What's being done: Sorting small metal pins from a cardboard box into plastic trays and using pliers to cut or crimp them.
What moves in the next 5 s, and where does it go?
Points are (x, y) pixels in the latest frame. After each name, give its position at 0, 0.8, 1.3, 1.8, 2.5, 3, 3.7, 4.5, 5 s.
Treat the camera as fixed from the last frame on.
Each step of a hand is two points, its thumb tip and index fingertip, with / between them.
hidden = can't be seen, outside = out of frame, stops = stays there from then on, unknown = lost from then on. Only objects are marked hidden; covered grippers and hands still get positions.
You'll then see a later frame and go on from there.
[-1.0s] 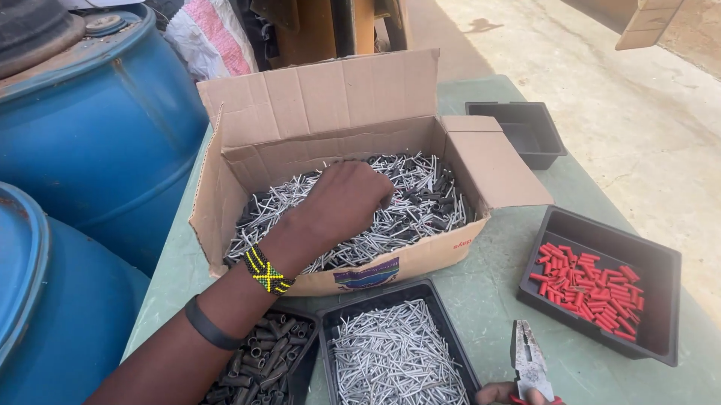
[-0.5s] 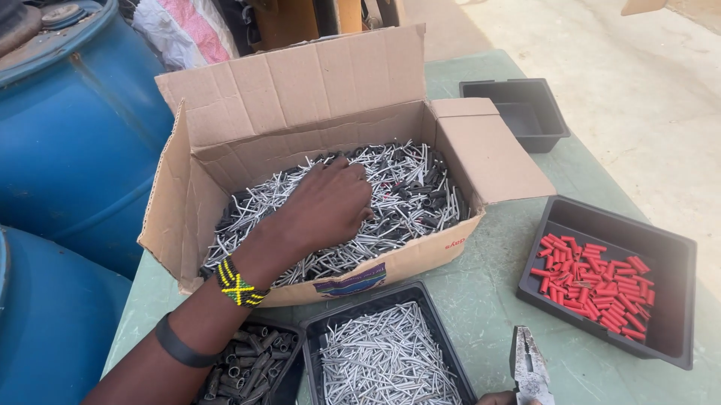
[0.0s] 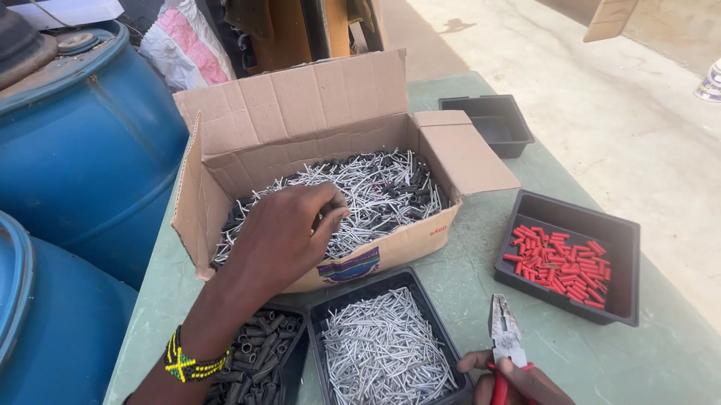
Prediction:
red-handled pliers: (510, 362) outside outside outside outside outside outside outside outside
small silver metal pin: hidden hidden (270, 246) (256, 241) (365, 399) outside outside (422, 379) (426, 373)
left hand: (343, 212)/(338, 214) (317, 237)/(303, 234) (277, 250)/(276, 252) (264, 257)/(262, 248) (348, 399)/(355, 396) outside outside outside outside
right hand: (503, 359)/(461, 366) outside outside outside outside outside outside outside/(387, 385) outside

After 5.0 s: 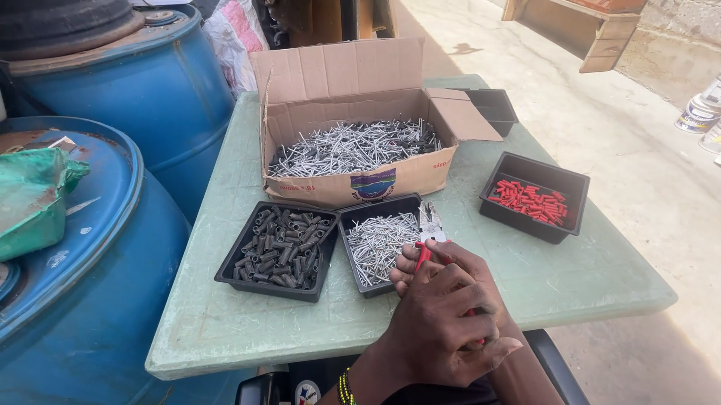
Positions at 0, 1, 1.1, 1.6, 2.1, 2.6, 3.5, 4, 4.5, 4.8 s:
red-handled pliers: (435, 245) (433, 250) (429, 251) (433, 254) (441, 241) (444, 230) (480, 251) (436, 273) (432, 283) (446, 277)
small silver metal pin: (428, 218) (416, 218) (413, 220) hidden hidden hidden hidden hidden hidden hidden
small silver metal pin: hidden hidden hidden hidden hidden hidden (338, 135) (413, 225) (416, 234) (436, 247)
left hand: (522, 344)/(486, 338) (409, 223)/(412, 216) (405, 219)/(406, 217) (396, 221)/(403, 220) (381, 219)/(388, 234) (378, 225)/(380, 226) (343, 137)/(339, 138) (405, 228)/(402, 224) (403, 239)/(402, 236) (426, 251)/(423, 251)
right hand: (427, 240)/(408, 251) (403, 245)/(390, 262) (402, 244)/(386, 256) (414, 249)/(390, 269) (417, 234)/(403, 261) (456, 243)/(446, 202) (464, 261)/(436, 242) (426, 292)/(399, 272) (419, 300)/(397, 276) (430, 289)/(406, 272)

